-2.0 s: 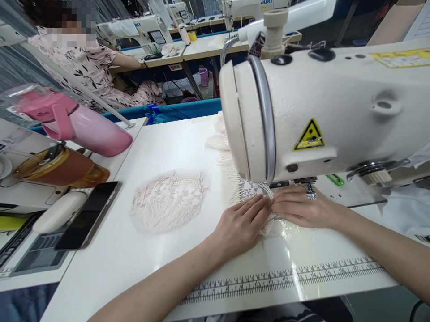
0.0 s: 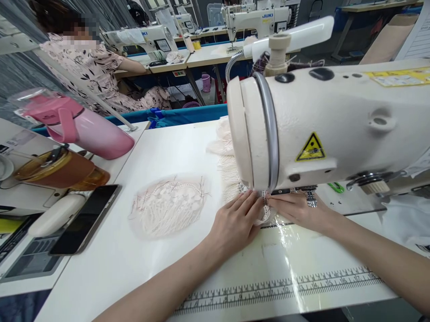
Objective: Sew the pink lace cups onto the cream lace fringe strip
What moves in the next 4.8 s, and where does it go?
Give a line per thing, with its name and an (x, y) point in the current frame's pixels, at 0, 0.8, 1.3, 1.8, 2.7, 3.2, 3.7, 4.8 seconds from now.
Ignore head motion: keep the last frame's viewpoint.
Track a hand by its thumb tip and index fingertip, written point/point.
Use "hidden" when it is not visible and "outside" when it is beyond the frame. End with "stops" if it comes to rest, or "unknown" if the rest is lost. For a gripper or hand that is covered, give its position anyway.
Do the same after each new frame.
right hand: (282, 204)/(268, 207) (282, 203)/(265, 202) (278, 206)/(262, 206) (278, 207)/(264, 207) (283, 202)/(268, 197) (282, 202)/(264, 193) (279, 204)/(269, 197) (281, 195)/(273, 186)

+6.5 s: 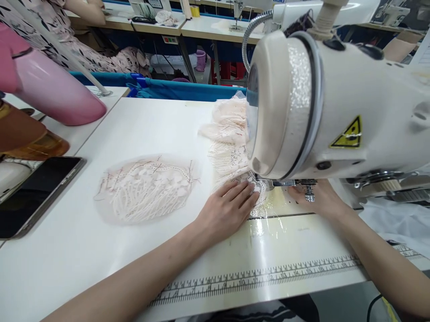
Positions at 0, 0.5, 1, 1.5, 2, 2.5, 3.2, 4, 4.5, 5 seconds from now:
cream fringed lace piece: (236, 168) (237, 167) (236, 171) (234, 167) (231, 166) (230, 163) (228, 162) (229, 161) stops
left hand: (253, 206)/(260, 194) (253, 206)/(261, 194) (254, 207)/(260, 195) (252, 205)/(258, 199) (253, 207)/(261, 194) (250, 204)/(259, 195) (246, 200)/(254, 190) (253, 200)/(250, 190) (260, 209)/(254, 188) (259, 207)/(256, 189)

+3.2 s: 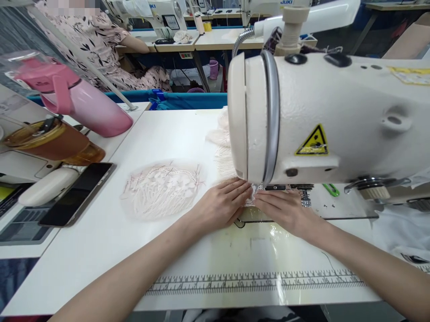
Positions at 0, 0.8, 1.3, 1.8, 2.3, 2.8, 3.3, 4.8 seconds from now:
pink lace cup: (163, 190) (163, 190) (163, 190) (163, 190) (163, 190) (163, 190) (163, 190) (125, 188)
left hand: (246, 202)/(254, 194) (253, 203)/(251, 193) (260, 212)/(255, 191) (259, 211)/(257, 192) (256, 208)/(257, 195) (254, 203)/(253, 192) (256, 204)/(252, 190) (111, 177)/(123, 183)
right hand: (268, 204)/(255, 202) (278, 201)/(259, 197) (272, 199)/(261, 190) (274, 195)/(262, 186) (267, 205)/(259, 194) (264, 207)/(258, 188) (271, 200)/(261, 192) (276, 195)/(276, 197)

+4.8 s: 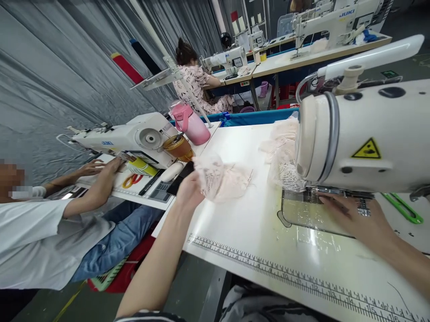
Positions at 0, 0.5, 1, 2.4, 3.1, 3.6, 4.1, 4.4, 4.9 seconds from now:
pink lace cup: (210, 176) (304, 225) (299, 212) (295, 201) (290, 186) (290, 183) (291, 188) (289, 188) (288, 183)
left hand: (210, 166)/(213, 171) (315, 241)/(317, 234) (307, 216)/(312, 203) (294, 251)/(304, 221) (285, 199)/(293, 206) (291, 208)/(309, 199) (286, 207)/(306, 199) (291, 209)/(308, 198) (297, 210)/(310, 196)
right hand: (327, 200)/(326, 203) (327, 202)/(315, 196) (327, 208)/(310, 207) (329, 206)/(312, 200) (317, 211)/(306, 210) unknown

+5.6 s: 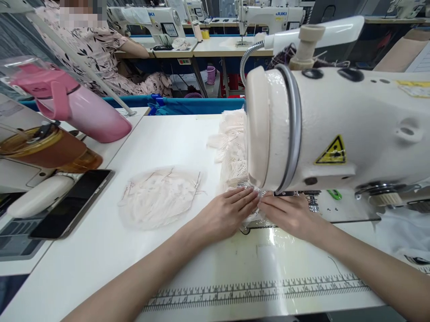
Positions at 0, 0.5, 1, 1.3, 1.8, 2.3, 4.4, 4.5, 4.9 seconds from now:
left hand: (243, 212)/(260, 202) (247, 212)/(258, 199) (256, 215)/(260, 198) (255, 216)/(261, 200) (255, 214)/(262, 196) (253, 207)/(254, 206) (247, 216)/(259, 199) (251, 217)/(260, 198) (254, 217)/(260, 198)
right hand: (274, 206)/(263, 205) (273, 208)/(262, 209) (275, 209)/(264, 207) (281, 206)/(264, 202) (282, 203)/(261, 200) (276, 205)/(261, 202) (265, 222)/(260, 229) unknown

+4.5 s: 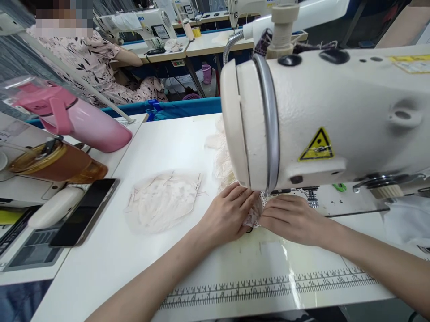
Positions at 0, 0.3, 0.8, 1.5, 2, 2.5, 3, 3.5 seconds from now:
pink lace cup: (234, 182) (231, 179) (230, 178) (232, 180) (230, 175) stops
left hand: (252, 215)/(260, 196) (255, 215)/(260, 196) (257, 217)/(260, 195) (255, 211)/(258, 206) (248, 202)/(252, 202) (252, 206)/(257, 196) (255, 207)/(262, 195) (251, 207)/(263, 198)

